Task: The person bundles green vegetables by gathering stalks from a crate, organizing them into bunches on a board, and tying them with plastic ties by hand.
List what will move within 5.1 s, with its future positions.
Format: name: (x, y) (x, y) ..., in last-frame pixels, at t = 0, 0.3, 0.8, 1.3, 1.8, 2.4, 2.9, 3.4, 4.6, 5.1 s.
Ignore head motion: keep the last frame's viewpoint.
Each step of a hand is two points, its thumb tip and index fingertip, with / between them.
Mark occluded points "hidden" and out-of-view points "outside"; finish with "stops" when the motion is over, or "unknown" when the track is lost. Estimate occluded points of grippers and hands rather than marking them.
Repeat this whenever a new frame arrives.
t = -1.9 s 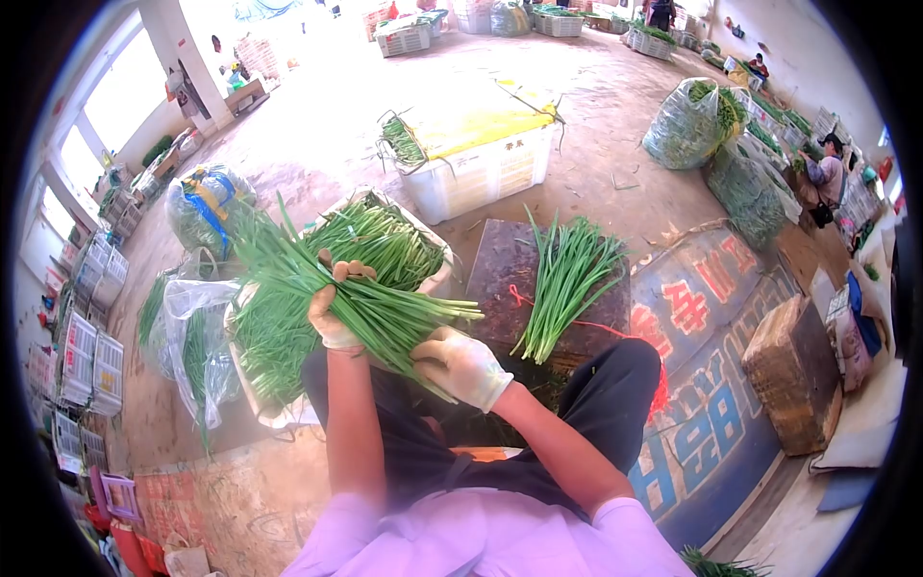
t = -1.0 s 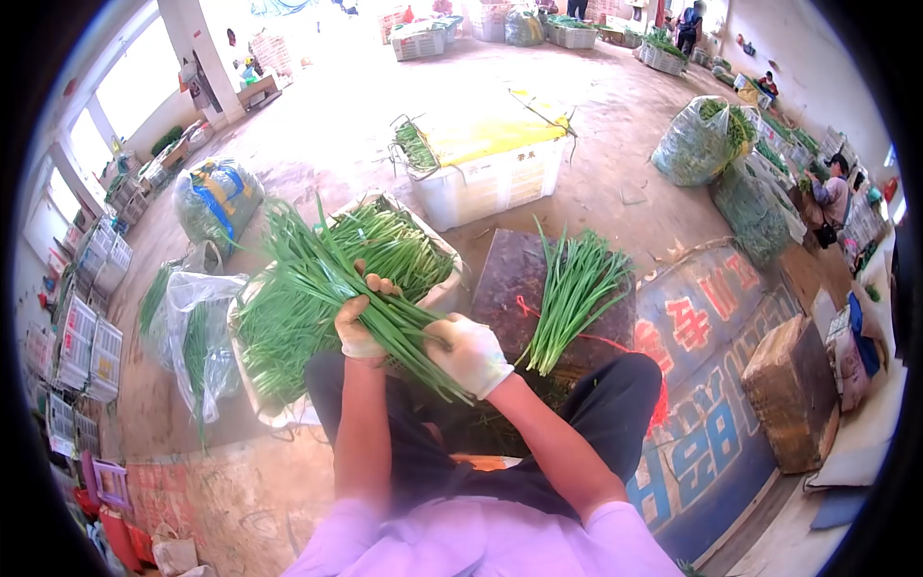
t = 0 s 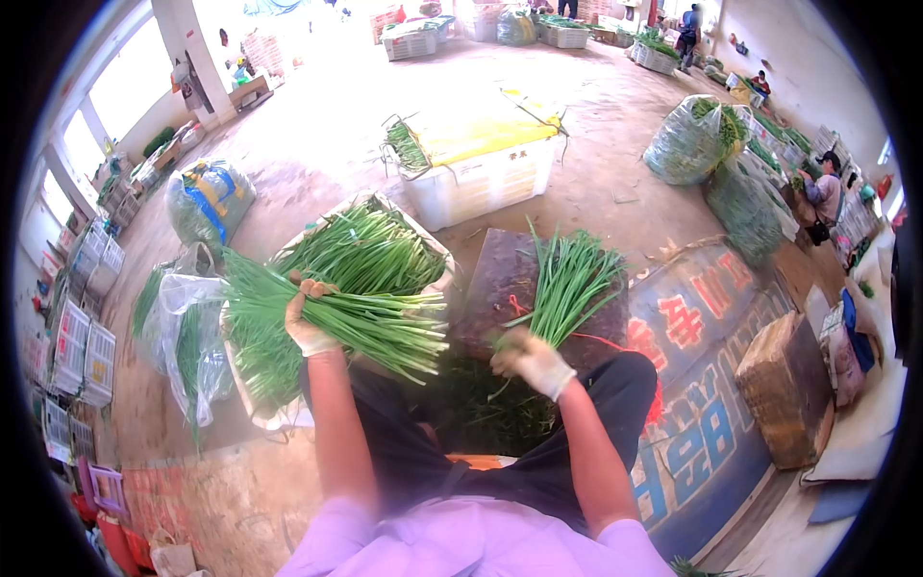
bunch of green chives: (336, 312) (339, 307) (344, 301) (328, 303) (336, 312) (341, 312) (337, 310) (358, 304) (373, 315) (378, 320)
left hand: (300, 297)/(296, 273) (314, 296)/(308, 264) (330, 291)/(324, 261) (291, 272)/(298, 274) (289, 285)/(299, 274) (297, 288)/(302, 273) (297, 286)/(291, 270) (329, 279)/(332, 279) (350, 287)/(351, 290) (371, 291)/(364, 291)
right hand: (502, 355)/(502, 345) (434, 364)/(439, 334) (435, 363)/(434, 351) (495, 427)/(493, 413) (449, 323)/(456, 293) (469, 338)/(459, 324) (473, 362)/(470, 359) (402, 348)/(398, 357) (451, 323)/(453, 332) (456, 324)/(458, 324)

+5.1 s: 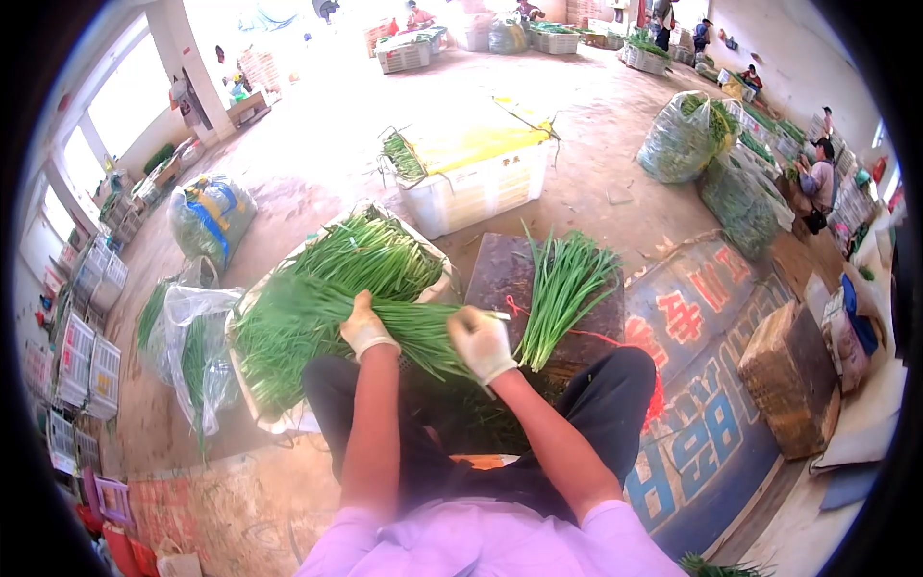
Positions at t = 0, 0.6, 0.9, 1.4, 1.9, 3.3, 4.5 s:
bunch of green chives: (378, 320) (369, 317) (367, 311) (363, 305) (359, 314) (372, 327) (337, 334)
left hand: (370, 292)/(363, 293) (341, 290)/(349, 293) (333, 287)/(342, 285) (328, 285)/(340, 279) (314, 296)/(327, 293) (346, 300)/(351, 292) (315, 323)/(318, 318)
right hand: (451, 320)/(454, 320) (476, 352)/(479, 346) (458, 353)/(466, 340) (461, 351)/(466, 341) (498, 355)/(497, 351) (447, 338)/(443, 335) (462, 355)/(465, 344)

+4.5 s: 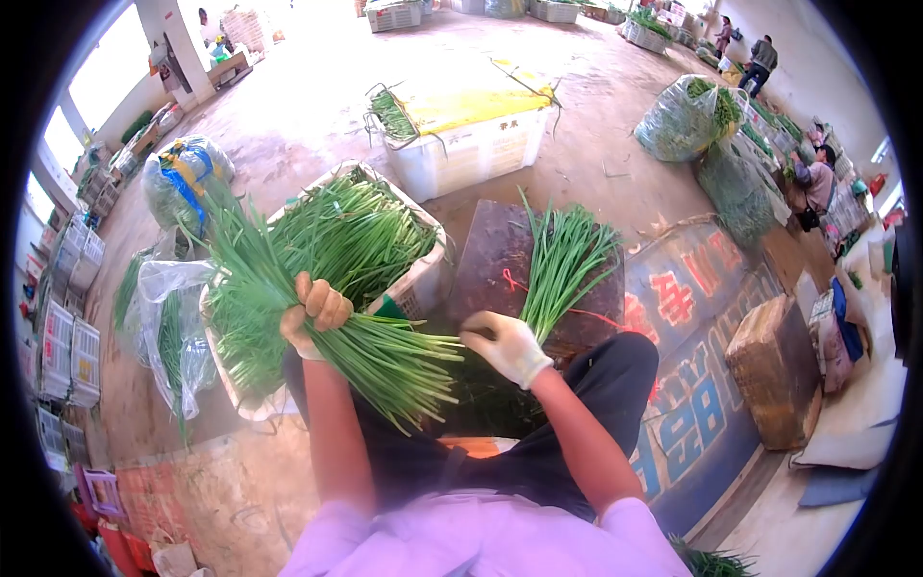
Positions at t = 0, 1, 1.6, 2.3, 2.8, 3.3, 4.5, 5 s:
bunch of green chives: (325, 323) (317, 324) (318, 326) (315, 324) (357, 293) (394, 261) (401, 285) (396, 294)
left hand: (298, 311)/(302, 304) (301, 342)/(299, 302) (309, 343)/(299, 279) (302, 329)/(310, 278) (355, 300)/(368, 260) (403, 261)/(407, 243) (454, 363)/(451, 357) (445, 359)/(443, 356)
right hand: (465, 342)/(467, 328) (437, 358)/(434, 351) (430, 367)/(426, 359) (481, 336)/(475, 330) (406, 375)/(428, 294) (414, 363)/(436, 306) (396, 297)/(400, 288) (382, 286)/(385, 287)

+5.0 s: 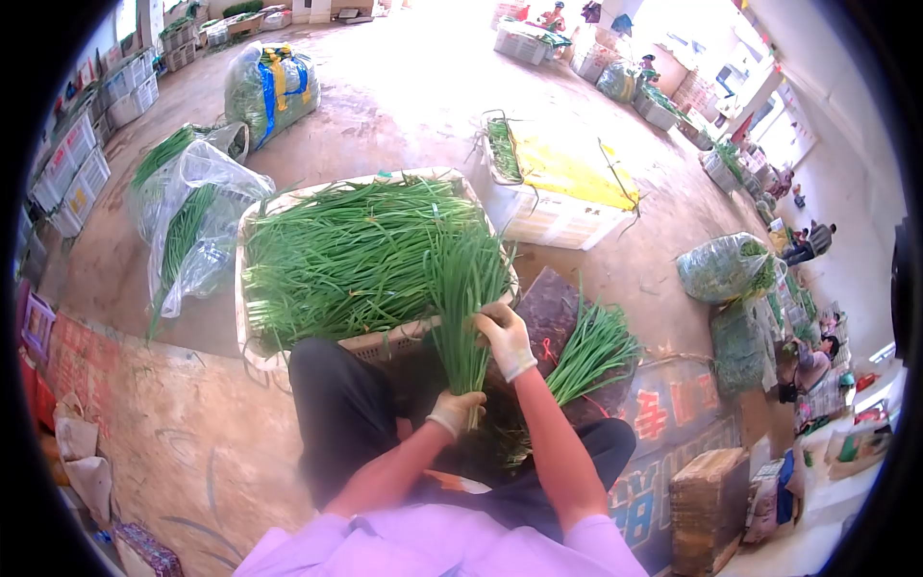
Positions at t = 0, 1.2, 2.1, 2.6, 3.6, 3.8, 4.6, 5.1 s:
bunch of green chives: (463, 320) (457, 318) (461, 319) (455, 318) (459, 315) (460, 311) (442, 316) (450, 315)
left hand: (483, 397)/(478, 392) (479, 398)/(474, 393) (481, 395)/(474, 396) (478, 393)/(469, 393) (477, 397)/(472, 399) (482, 381)/(476, 380) (458, 376)/(455, 366) (475, 381)/(467, 374)
right hand: (477, 316)/(475, 317) (476, 291)/(473, 293) (508, 250)/(509, 244) (454, 259)/(464, 254) (485, 224)/(484, 225) (529, 314)/(535, 297) (460, 372)/(463, 363) (504, 385)/(509, 376)

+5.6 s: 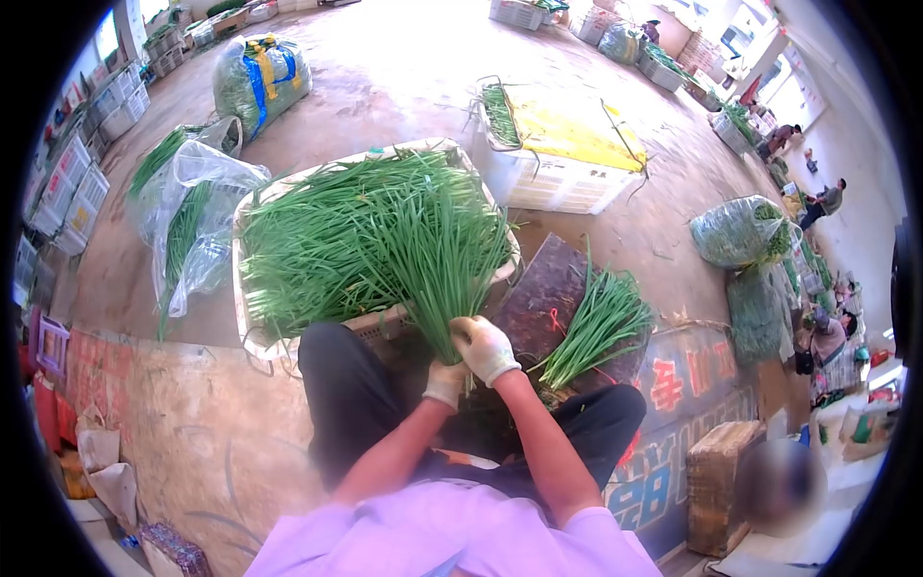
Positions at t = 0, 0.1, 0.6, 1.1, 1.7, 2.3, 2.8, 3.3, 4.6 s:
bunch of green chives: (446, 288) (447, 290) (445, 289) (449, 291) (443, 291) (475, 299) (461, 295) (472, 286) (407, 282)
left hand: (472, 355)/(460, 340) (472, 354)/(461, 339) (473, 357)/(465, 340) (466, 358)/(475, 343) (471, 352)/(471, 347) (486, 394)/(462, 369) (490, 318)/(484, 307) (491, 315)/(489, 300) (417, 266)/(411, 244)
right hand: (455, 336)/(456, 324) (456, 345)/(457, 329) (460, 354)/(460, 343) (476, 343)/(480, 331) (521, 352)/(522, 347) (468, 361)/(472, 341) (465, 390)/(471, 362) (486, 373)/(504, 331) (540, 339)/(534, 330)

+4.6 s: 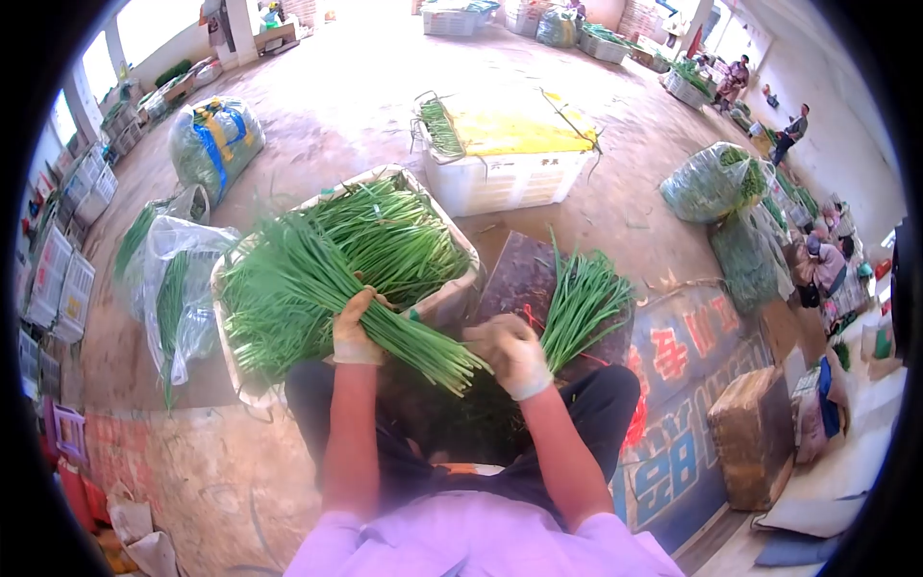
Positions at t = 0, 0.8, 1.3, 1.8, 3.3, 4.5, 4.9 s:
bunch of green chives: (361, 310) (426, 312) (439, 323) (433, 319) (436, 326) (426, 320) (470, 299)
left hand: (365, 293)/(358, 274) (429, 327)/(426, 315) (428, 351)/(438, 348) (436, 354)/(446, 349) (437, 359)/(463, 351) (459, 374)/(459, 363) (478, 366)/(464, 336)
right hand: (493, 337)/(487, 330) (447, 386)/(442, 367) (453, 380)/(451, 376) (449, 382)/(443, 374) (468, 341)/(467, 339) (521, 374)/(527, 361) (451, 371)/(485, 330)

